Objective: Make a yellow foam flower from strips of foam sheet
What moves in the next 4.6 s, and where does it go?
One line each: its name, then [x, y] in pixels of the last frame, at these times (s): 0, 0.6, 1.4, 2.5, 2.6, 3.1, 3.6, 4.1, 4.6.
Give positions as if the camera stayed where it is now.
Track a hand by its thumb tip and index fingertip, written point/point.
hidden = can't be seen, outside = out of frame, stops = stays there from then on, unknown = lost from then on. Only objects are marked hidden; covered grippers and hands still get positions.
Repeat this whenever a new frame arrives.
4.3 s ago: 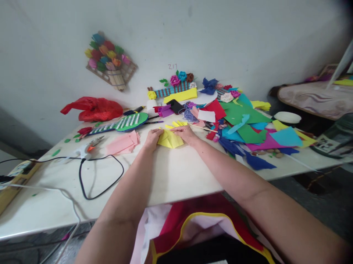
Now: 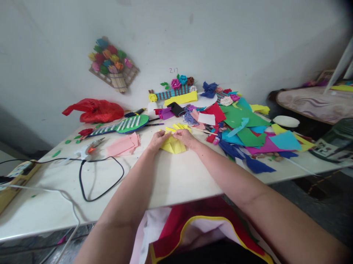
folded yellow sheet: [173, 144] [172, 143] [171, 139] [169, 133] [169, 133] [172, 137] stops
left hand: [172, 134]/[168, 138] [170, 133]/[166, 136] [167, 130]/[165, 133] [163, 129]/[164, 129] [162, 130]/[164, 129] [168, 134]/[166, 135] stops

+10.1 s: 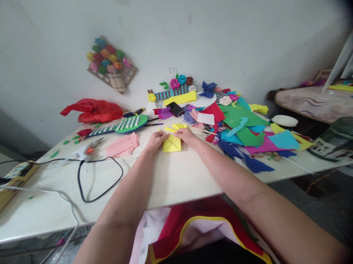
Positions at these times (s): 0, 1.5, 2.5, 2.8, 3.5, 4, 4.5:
folded yellow sheet: [172, 143] [170, 139] [170, 135] [172, 135] [171, 140] [170, 140] [168, 139]
left hand: [170, 135]/[167, 138] [171, 133]/[169, 135] [168, 133]/[166, 132] [166, 136]/[165, 131] [165, 139]/[165, 136] [162, 138]/[166, 136] [157, 137]/[160, 135]
right hand: [172, 134]/[175, 137] [171, 133]/[177, 136] [175, 133]/[176, 130] [177, 133]/[176, 129] [178, 137]/[176, 135] [176, 138]/[173, 139] [175, 142]/[174, 140]

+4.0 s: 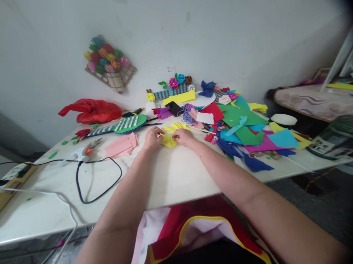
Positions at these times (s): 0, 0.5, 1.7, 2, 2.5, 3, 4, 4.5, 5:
left hand: [161, 138]/[165, 136] [156, 137]/[159, 135] [165, 142]/[169, 140] [164, 143]/[169, 141] [165, 143]/[169, 142] stops

